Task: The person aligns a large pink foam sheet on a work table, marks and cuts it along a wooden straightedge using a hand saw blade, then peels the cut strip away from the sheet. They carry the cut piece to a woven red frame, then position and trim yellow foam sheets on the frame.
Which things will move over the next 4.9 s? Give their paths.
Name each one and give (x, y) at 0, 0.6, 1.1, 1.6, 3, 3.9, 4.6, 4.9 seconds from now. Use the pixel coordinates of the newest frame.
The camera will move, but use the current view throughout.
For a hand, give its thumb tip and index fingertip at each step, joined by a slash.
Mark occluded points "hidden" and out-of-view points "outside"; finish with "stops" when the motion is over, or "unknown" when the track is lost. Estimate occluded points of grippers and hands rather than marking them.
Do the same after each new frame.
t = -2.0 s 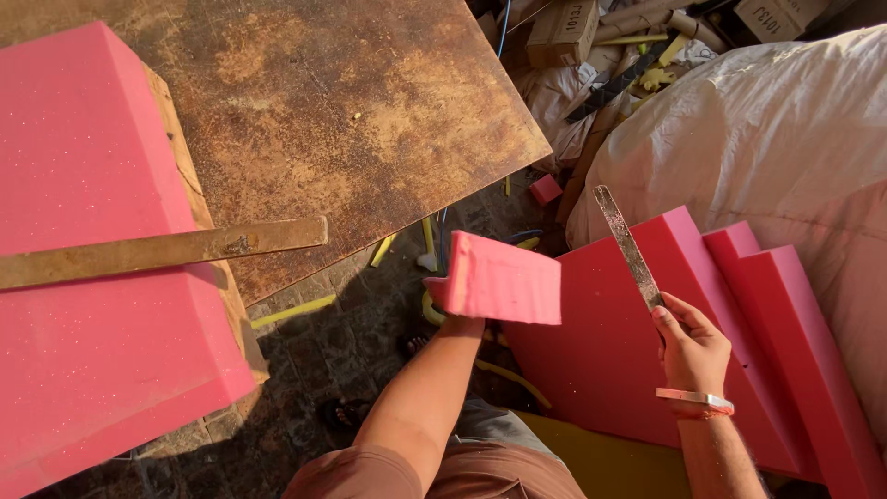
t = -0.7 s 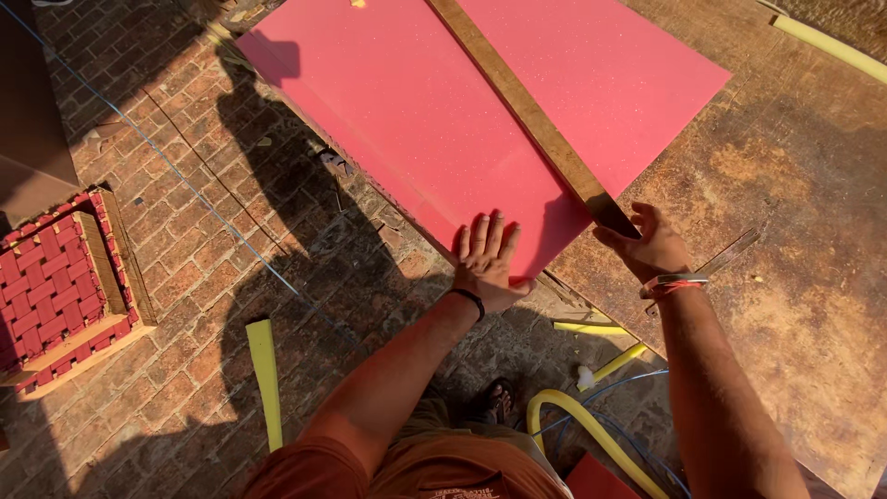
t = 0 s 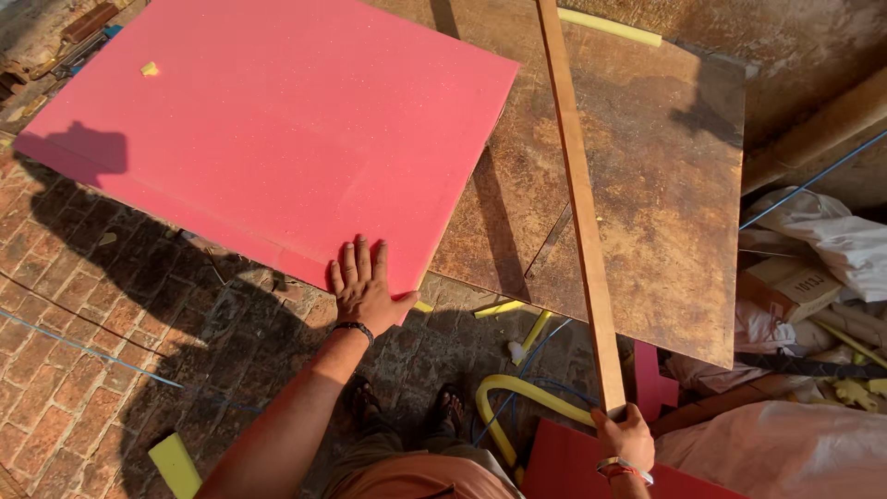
long wooden straightedge: (579, 194) (639, 231) (584, 218) (584, 218) hidden hidden hidden hidden
wooden frame topped with pink foam: (284, 132) (272, 155) (197, 193) (166, 211) (212, 293) (172, 311) outside outside
left hand: (416, 293)/(377, 235) (374, 301)/(380, 256) (198, 404)/(188, 365) (296, 208)/(230, 195) (292, 312)/(242, 313) (253, 363)/(248, 379) outside outside
right hand: (592, 409)/(610, 414) (581, 343)/(605, 337) (406, 211)/(425, 181) (368, 274)/(376, 236) (298, 286)/(306, 264) (203, 293)/(240, 283) outside outside

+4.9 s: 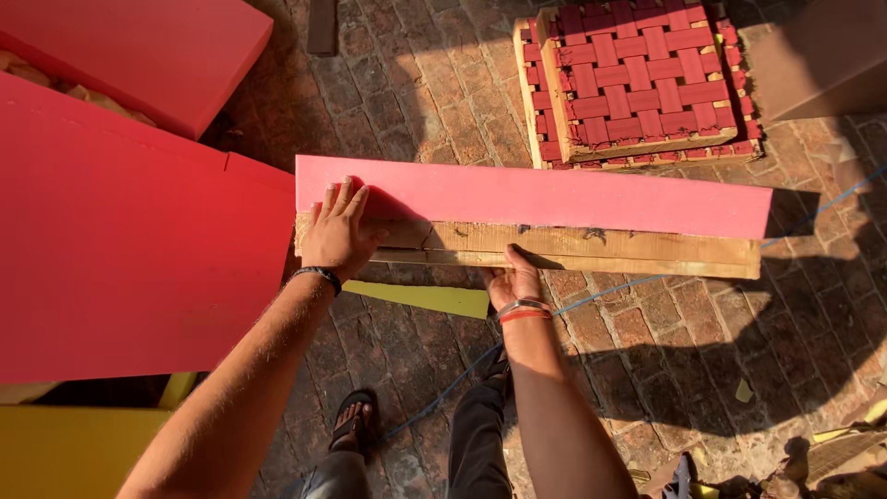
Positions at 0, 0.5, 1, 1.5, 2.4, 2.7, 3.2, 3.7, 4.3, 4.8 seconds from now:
wooden frame topped with pink foam: (529, 219) (507, 174) (503, 175) (509, 176) (508, 176) (511, 175) (511, 181) (504, 175) (521, 183) (509, 166)
left hand: (383, 239)/(362, 185) (494, 258)/(481, 182) (521, 218)/(521, 161) (530, 232)/(526, 162) (537, 237)/(517, 158) (440, 228)/(421, 156) (444, 217)/(439, 167) (379, 221)/(360, 163) (417, 228)/(398, 198) (501, 193)/(466, 138)
right hand: (502, 242)/(500, 245) (534, 254)/(551, 221) (544, 236)/(549, 167) (551, 241)/(571, 164) (597, 241)/(615, 167) (475, 246)/(494, 168) (441, 234)/(454, 180) (433, 231)/(449, 167) (453, 204)/(446, 167) (479, 225)/(470, 210)

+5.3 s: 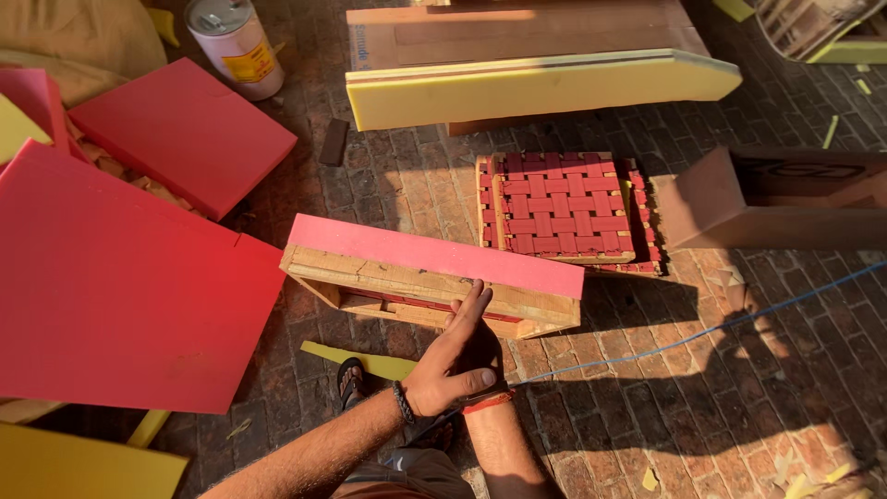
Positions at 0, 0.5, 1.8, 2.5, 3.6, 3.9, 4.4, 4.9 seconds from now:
left hand: (496, 375)/(485, 286) (579, 392)/(585, 290) (573, 352)/(624, 275) (740, 352)/(748, 278) (634, 232)/(613, 215) (563, 252)/(540, 249) (540, 265)/(519, 258) (541, 267)/(521, 260)
right hand: (474, 308)/(470, 287) (553, 320)/(535, 297) (602, 291)/(581, 277) (695, 268)/(677, 276) (617, 232)/(607, 236) (608, 241)/(603, 247) (573, 255)/(569, 248) (553, 243)/(555, 228)

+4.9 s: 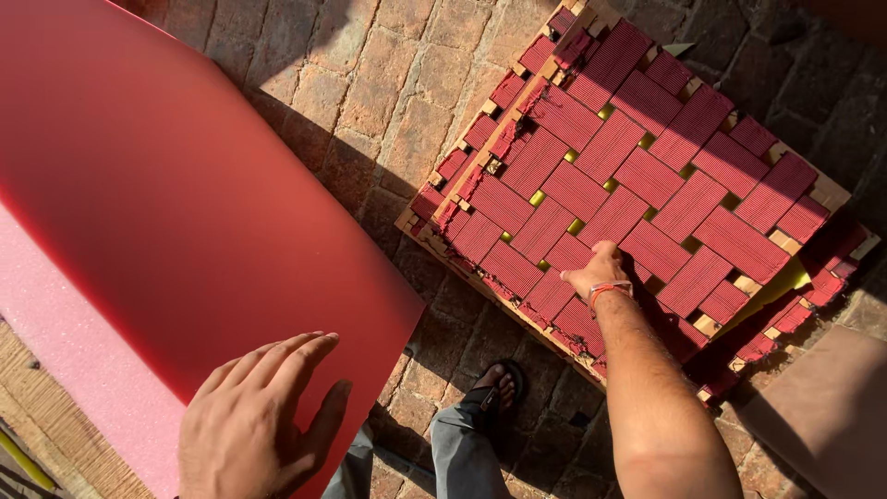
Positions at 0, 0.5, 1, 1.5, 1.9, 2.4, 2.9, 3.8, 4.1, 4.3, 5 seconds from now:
wooden frame with woven red webbing: (631, 194) (679, 212) outside outside hidden hidden outside outside stops
left hand: (340, 388)/(328, 327) (361, 366)/(350, 314) (401, 401)/(438, 388) outside unknown
right hand: (564, 271)/(600, 246) (651, 209)/(693, 246) outside outside unknown

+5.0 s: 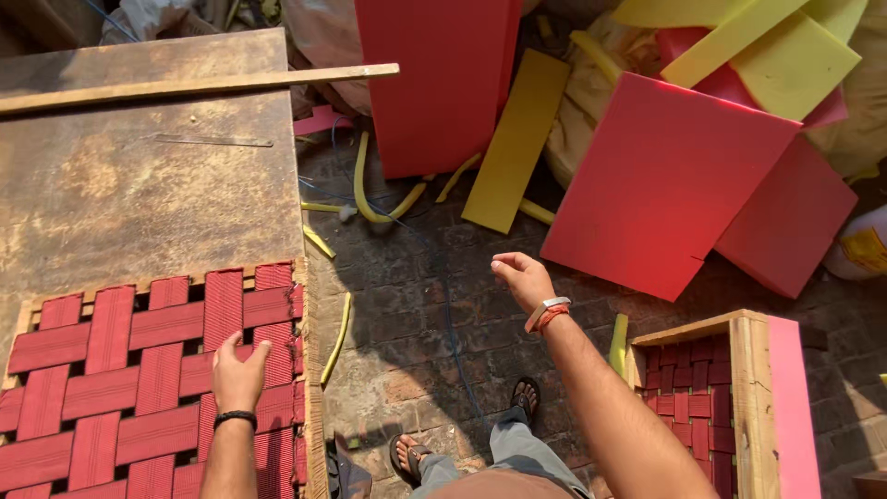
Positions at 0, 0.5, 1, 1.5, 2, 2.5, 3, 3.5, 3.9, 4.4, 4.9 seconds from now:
long yellow foam sheet: (516, 141) (516, 141) (516, 141) (516, 141) (516, 141) (516, 141) (516, 141) (524, 161) (492, 161) (400, 136) (253, 211)
left hand: (269, 338)/(237, 328) (544, 260)/(526, 245) (572, 212)/(557, 206) (614, 128)/(608, 128) (615, 114)/(606, 116) (552, 175)/(542, 178) (496, 224)/(497, 231) (492, 249)/(492, 255) (472, 231)/(467, 243) (441, 326)/(416, 351) (274, 491)/outside
right hand: (495, 263)/(494, 259) (681, 284)/(670, 283) (713, 242)/(701, 242) (740, 163)/(728, 167) (725, 137)/(715, 142) (595, 191)/(590, 196) (531, 208)/(533, 210) (516, 183)/(518, 189) (512, 167)/(506, 168) (448, 133)/(439, 146) (304, 217)/(293, 219)

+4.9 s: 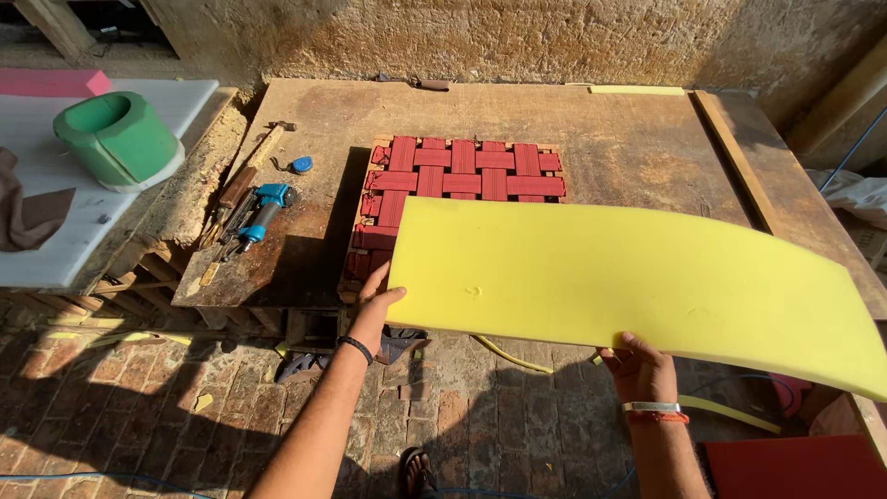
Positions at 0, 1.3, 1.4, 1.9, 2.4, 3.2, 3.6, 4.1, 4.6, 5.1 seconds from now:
metal saw blade: (710, 264) (710, 264) (710, 264) (710, 292) (751, 269) (543, 164) (544, 183) (552, 270) (643, 220) (735, 228)
long yellow foam sheet: (631, 284) (553, 216) (549, 218) (540, 223) (556, 215) (556, 215) (556, 215) (556, 215) (619, 203) (687, 208)
left hand: (404, 288)/(395, 259) (394, 242)/(383, 228) (395, 245)/(383, 221) (511, 265)/(501, 242) (500, 259)/(488, 233) (513, 250)/(520, 222) (524, 255)/(530, 223) (531, 247)/(527, 220) (473, 266)/(465, 239) (473, 260)/(470, 232)
right hand: (631, 333)/(629, 322) (550, 275)/(546, 282) (564, 288)/(558, 297) (696, 323)/(714, 329) (746, 335)/(754, 331) (537, 237)/(549, 215) (546, 260)/(552, 235) (559, 393)/(564, 354) (617, 257)/(609, 255) (683, 285)/(682, 279)

